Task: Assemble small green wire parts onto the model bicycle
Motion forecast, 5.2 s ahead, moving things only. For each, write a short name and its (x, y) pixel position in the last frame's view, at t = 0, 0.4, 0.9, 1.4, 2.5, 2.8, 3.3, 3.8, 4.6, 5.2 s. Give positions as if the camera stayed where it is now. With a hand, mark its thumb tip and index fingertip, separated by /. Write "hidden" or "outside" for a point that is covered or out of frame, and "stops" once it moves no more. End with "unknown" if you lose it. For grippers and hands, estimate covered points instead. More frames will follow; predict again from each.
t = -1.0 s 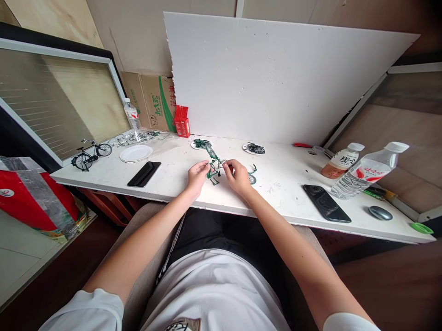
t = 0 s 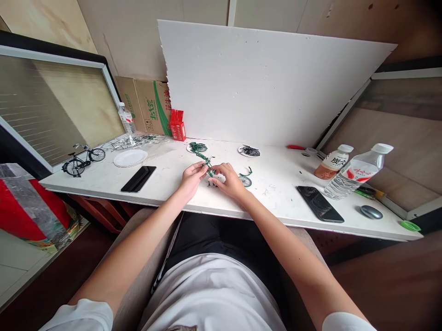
small black screwdriver: (217, 187) (214, 195) (205, 204) hidden (217, 194) stops
right hand: (210, 179)/(210, 170) (212, 178)/(213, 170) (198, 201)/(210, 196) (217, 184)/(217, 187) (213, 176)/(209, 173) stops

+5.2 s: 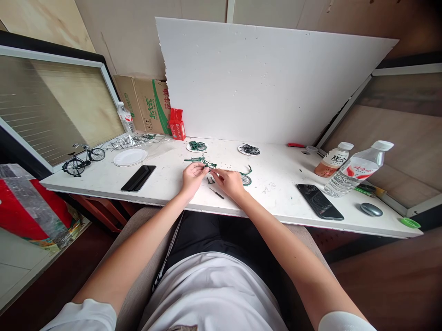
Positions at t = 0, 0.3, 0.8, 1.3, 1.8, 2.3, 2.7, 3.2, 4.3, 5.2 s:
right hand: (213, 173)/(211, 172) (213, 172)/(213, 171) (216, 169)/(217, 170) (222, 172)/(215, 170) (215, 172)/(214, 172) (215, 170)/(216, 170) (215, 170)/(217, 170) (214, 173)/(214, 173) stops

